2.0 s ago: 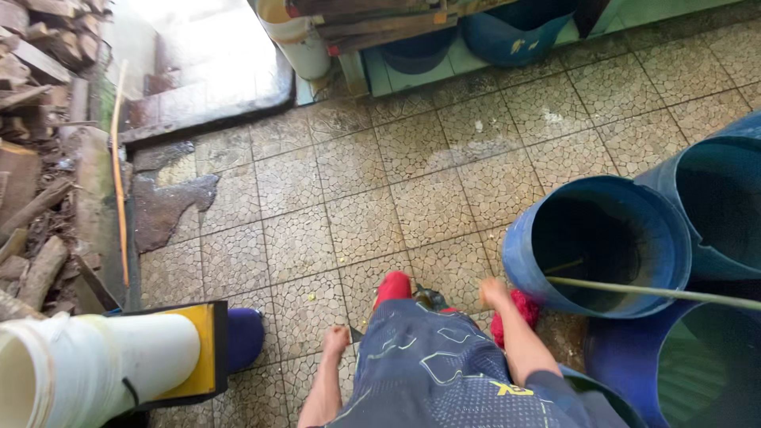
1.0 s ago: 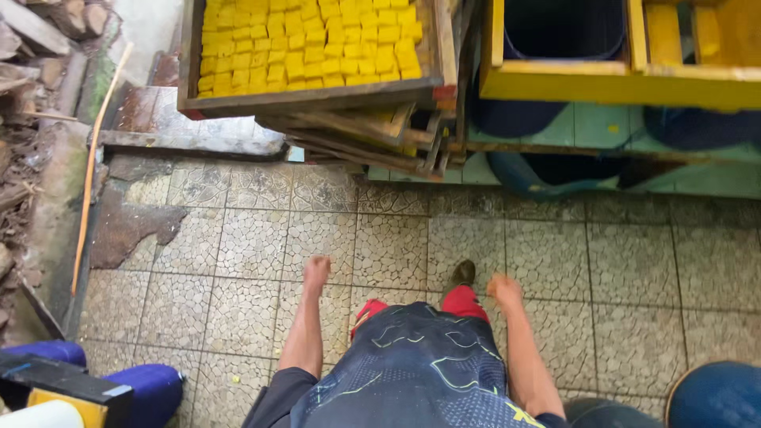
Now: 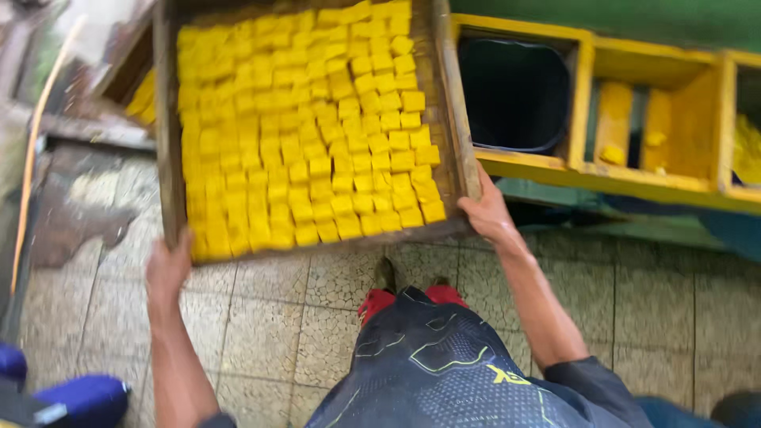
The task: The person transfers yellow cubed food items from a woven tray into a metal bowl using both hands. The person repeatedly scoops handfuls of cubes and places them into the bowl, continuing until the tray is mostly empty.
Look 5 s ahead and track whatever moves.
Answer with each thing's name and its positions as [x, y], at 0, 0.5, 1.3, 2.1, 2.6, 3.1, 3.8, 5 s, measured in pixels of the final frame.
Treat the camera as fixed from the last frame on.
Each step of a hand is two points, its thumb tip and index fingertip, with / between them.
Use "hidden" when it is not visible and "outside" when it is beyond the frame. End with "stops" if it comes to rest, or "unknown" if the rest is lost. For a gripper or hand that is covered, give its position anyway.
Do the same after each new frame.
wooden woven tray of yellow cubes: [312, 125] [311, 139] [341, 113] [369, 123] stops
handful of yellow tofu cubes: hidden hidden hidden hidden [370, 185] [423, 131] [397, 171] [557, 113]
left hand: [190, 231]/[170, 239] [193, 229]/[192, 225] [304, 170]/[284, 162] [369, 205]/[352, 201] [380, 175]/[367, 172] [401, 130]/[422, 115] [380, 178]/[382, 163] [481, 114]/[481, 101]
right hand: [462, 201]/[471, 162] [459, 230]/[477, 191] [478, 180]/[506, 149] [452, 15]/outside [415, 13]/outside [404, 13]/outside [362, 29]/[364, 5] [545, 121]/[554, 81]

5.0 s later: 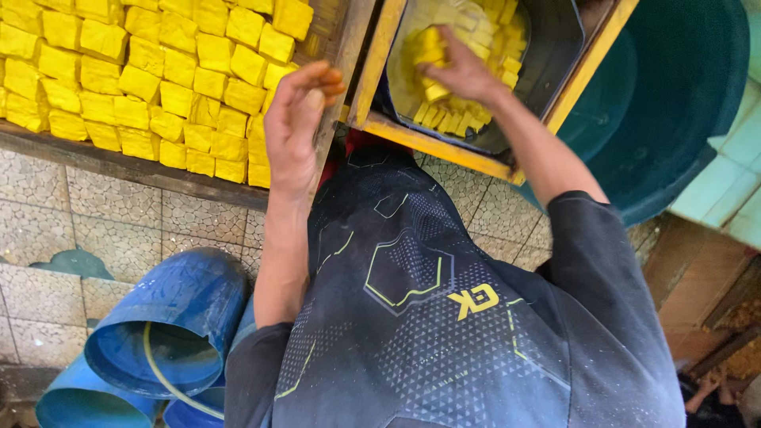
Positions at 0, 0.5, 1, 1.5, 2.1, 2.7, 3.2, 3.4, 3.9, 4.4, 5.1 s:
handful of yellow tofu cubes: hidden hidden hidden hidden [279, 105] [257, 118] [286, 132] [338, 91] [498, 28] hidden hidden
left hand: [318, 92]/[323, 66] [266, 133]/[270, 111] [277, 138]/[286, 120] [274, 119]/[285, 108] [246, 96]/[265, 75] [213, 120]/[229, 92] [200, 123]/[234, 66] [260, 88]/[309, 26] [343, 106]/[362, 79] [328, 124]/[322, 90] outside
right hand: [416, 66]/[436, 14] [385, 92]/[393, 91] outside outside outside outside [275, 162]/[226, 89] [324, 131]/[301, 55] [493, 50]/[491, 12] [512, 64]/[512, 47] outside

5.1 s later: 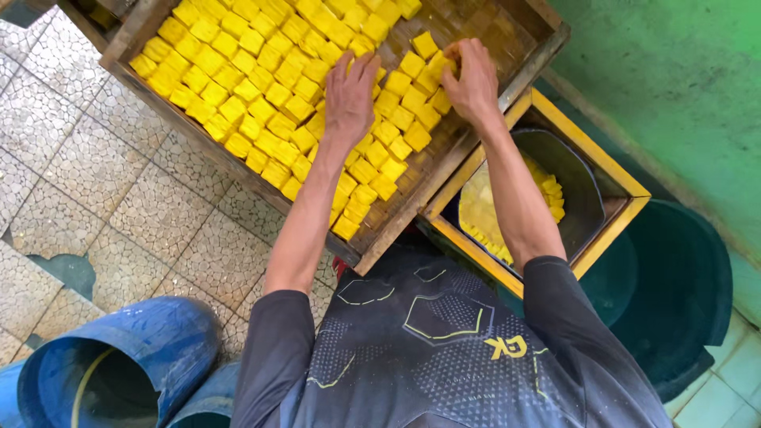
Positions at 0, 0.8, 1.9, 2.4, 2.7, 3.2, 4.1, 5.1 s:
handful of yellow tofu cubes: hidden [352, 135] [459, 165] [532, 159] hidden hidden hidden hidden
handful of yellow tofu cubes: hidden hidden hidden hidden hidden [444, 84] [360, 146] [345, 163]
left hand: [361, 93]/[375, 56] [330, 124]/[346, 115] [445, 139]/[472, 122] [458, 179]/[460, 156] [386, 184]/[383, 166] [432, 72]/[448, 52] [329, 136]/[351, 126] [280, 151]/[306, 121]
right hand: [447, 69]/[452, 56] [421, 70]/[429, 60] [443, 173]/[481, 135] [535, 148]/[543, 162] [538, 153]/[551, 161] [448, 93]/[455, 78] [396, 111]/[405, 90] [355, 182]/[357, 142]

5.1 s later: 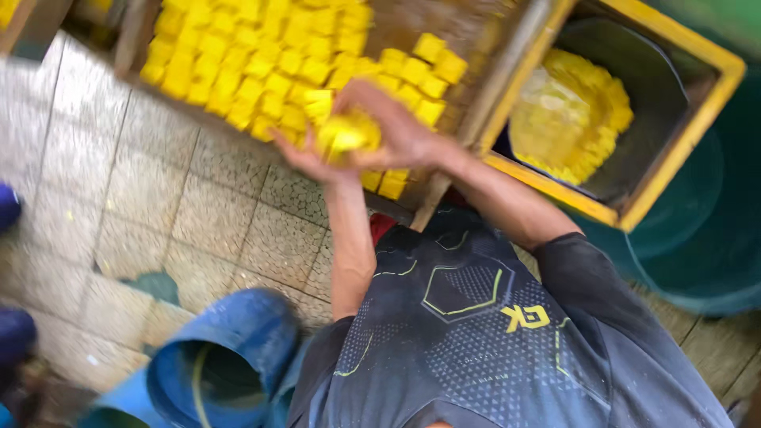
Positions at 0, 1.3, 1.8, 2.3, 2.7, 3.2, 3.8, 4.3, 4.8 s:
handful of yellow tofu cubes: hidden hidden [421, 45] [363, 132] [345, 149] [339, 130] [332, 139] [390, 103] [541, 109]
left hand: [273, 136]/[294, 96] [385, 132]/[370, 111] [418, 64]/[420, 35] [337, 121]/[350, 114] [312, 134]/[326, 124] [296, 130]/[317, 108] [272, 144]/[303, 107] [373, 94]/[383, 58] [425, 104]/[430, 83]
right hand: [354, 152]/[345, 108] [538, 58]/[557, 45] [444, 98]/[455, 79] [414, 87]/[419, 63] [394, 79]/[401, 55] [363, 110]/[367, 71] [362, 125]/[366, 103] [382, 117]/[402, 64] [531, 116]/[563, 93]

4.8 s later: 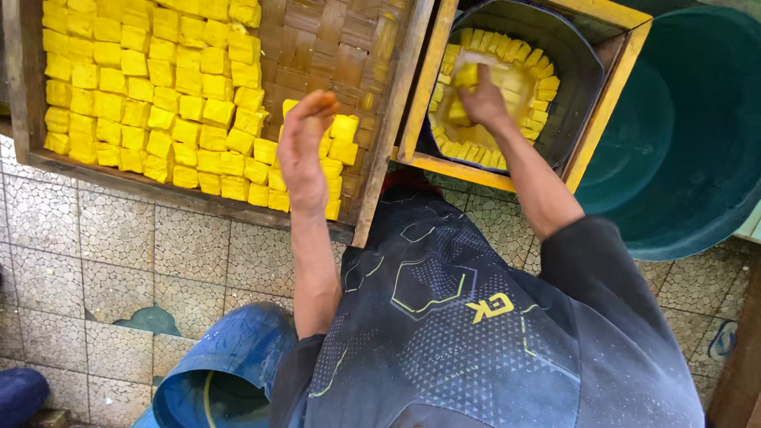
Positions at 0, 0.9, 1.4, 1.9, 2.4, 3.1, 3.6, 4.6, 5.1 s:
handful of yellow tofu cubes: hidden hidden hidden hidden [256, 129] [257, 152] [243, 141] [389, 96] hidden
left hand: [317, 120]/[319, 96] [312, 119]/[319, 100] [329, 157]/[339, 132] [333, 179]/[333, 157] [232, 127]/[235, 114] [227, 153]/[235, 133] [190, 158]/[215, 122] [329, 101]/[319, 53] [297, 104]/[292, 84]
right hand: [456, 95]/[484, 65] [443, 71]/[455, 52] [484, 50]/[474, 36] unknown

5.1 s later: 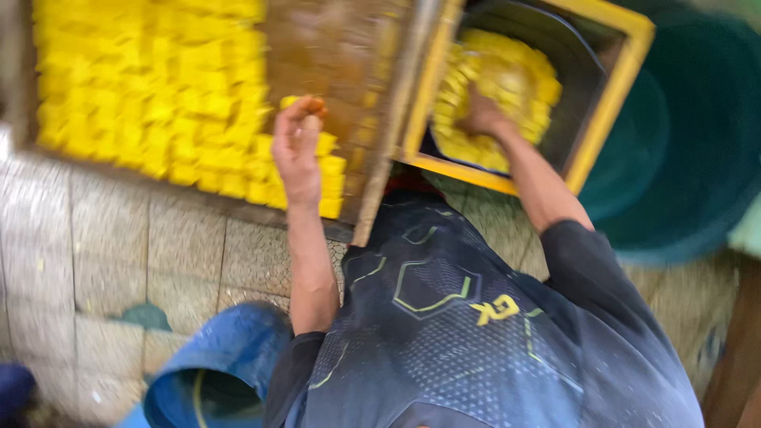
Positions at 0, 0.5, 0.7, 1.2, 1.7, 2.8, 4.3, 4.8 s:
handful of yellow tofu cubes: hidden hidden hidden [274, 145] [245, 146] [550, 78] hidden hidden
left hand: [317, 120]/[313, 100] [306, 143]/[306, 111] [308, 143]/[308, 115] [283, 149]/[263, 129] [239, 152]/[232, 135] [507, 104]/[505, 87] [397, 132]/[387, 112] [304, 15]/[299, 11]
right hand: [462, 123]/[481, 83] outside [264, 15]/outside outside [237, 81]/[224, 47] [537, 91]/[549, 79] outside [344, 5]/outside

